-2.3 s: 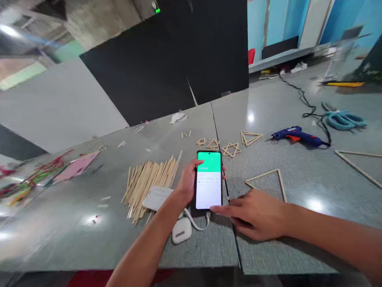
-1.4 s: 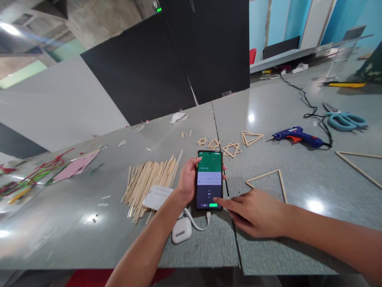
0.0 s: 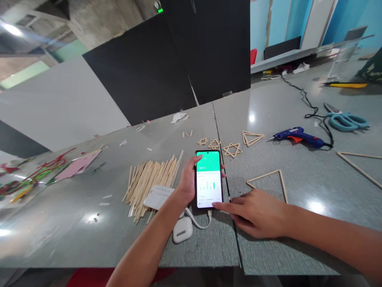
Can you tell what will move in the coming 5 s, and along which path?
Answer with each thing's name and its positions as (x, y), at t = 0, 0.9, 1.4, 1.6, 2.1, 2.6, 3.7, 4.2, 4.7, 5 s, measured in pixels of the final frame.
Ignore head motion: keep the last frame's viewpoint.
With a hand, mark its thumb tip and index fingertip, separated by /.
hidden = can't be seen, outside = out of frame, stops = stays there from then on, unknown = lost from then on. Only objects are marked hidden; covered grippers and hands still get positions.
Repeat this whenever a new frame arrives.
right hand: (234, 218)/(212, 207) (233, 217)/(213, 203) (233, 218)/(214, 202) (234, 216)/(215, 201) (234, 217)/(213, 202) (234, 218)/(214, 207) (234, 218)/(214, 210) (233, 213)/(215, 190) (234, 214)/(215, 191) (233, 212)/(216, 185)

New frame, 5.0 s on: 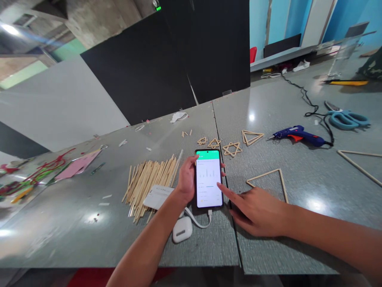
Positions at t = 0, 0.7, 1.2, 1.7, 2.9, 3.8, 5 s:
right hand: (232, 211)/(215, 185) (235, 221)/(212, 212) (234, 213)/(214, 190) (234, 220)/(213, 213) (233, 218)/(213, 201) (232, 214)/(211, 199) (233, 214)/(214, 198)

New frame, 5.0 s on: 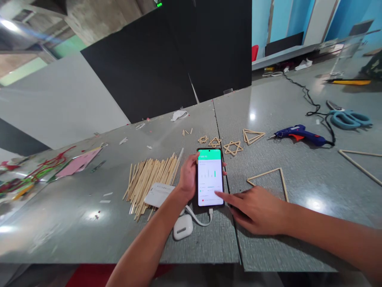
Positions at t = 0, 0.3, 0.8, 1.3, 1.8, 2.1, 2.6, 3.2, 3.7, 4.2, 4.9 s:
left hand: (203, 153)/(220, 156) (204, 153)/(220, 158) (208, 159)/(221, 160) (204, 154)/(220, 157) (205, 154)/(221, 158) (208, 156)/(216, 162) (204, 153)/(218, 157) (203, 155)/(216, 156) (203, 157)/(218, 158) (208, 156)/(220, 161) (204, 157)/(220, 157)
right hand: (234, 212)/(215, 196) (236, 219)/(213, 212) (235, 219)/(214, 210) (234, 217)/(213, 205) (236, 213)/(215, 197) (236, 211)/(215, 193) stops

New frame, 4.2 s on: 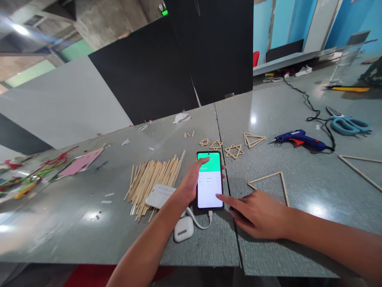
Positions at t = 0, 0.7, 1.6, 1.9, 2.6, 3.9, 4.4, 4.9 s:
right hand: (236, 214)/(216, 196) (236, 215)/(216, 195) (229, 218)/(210, 201) (230, 217)/(211, 200) (233, 206)/(220, 181) (235, 212)/(217, 201) (234, 210)/(217, 194) (233, 216)/(213, 204)

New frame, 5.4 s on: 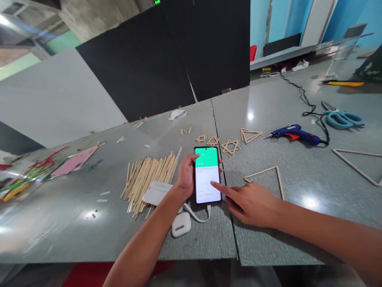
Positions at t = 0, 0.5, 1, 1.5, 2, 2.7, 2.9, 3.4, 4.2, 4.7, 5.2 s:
right hand: (228, 203)/(211, 184) (229, 202)/(212, 183) (229, 205)/(210, 188) (230, 206)/(211, 192) (231, 207)/(212, 196) (232, 206)/(212, 194) (232, 205)/(212, 193) (232, 206)/(212, 194) (231, 204)/(214, 186) (230, 206)/(212, 193) (231, 202)/(214, 182)

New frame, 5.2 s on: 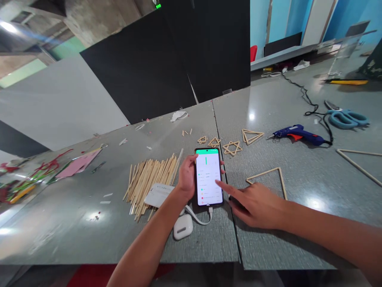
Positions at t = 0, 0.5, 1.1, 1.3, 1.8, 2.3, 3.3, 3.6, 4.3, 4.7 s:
right hand: (233, 204)/(216, 184) (233, 204)/(217, 184) (232, 200)/(218, 176) (232, 199)/(218, 176) (231, 200)/(220, 172) stops

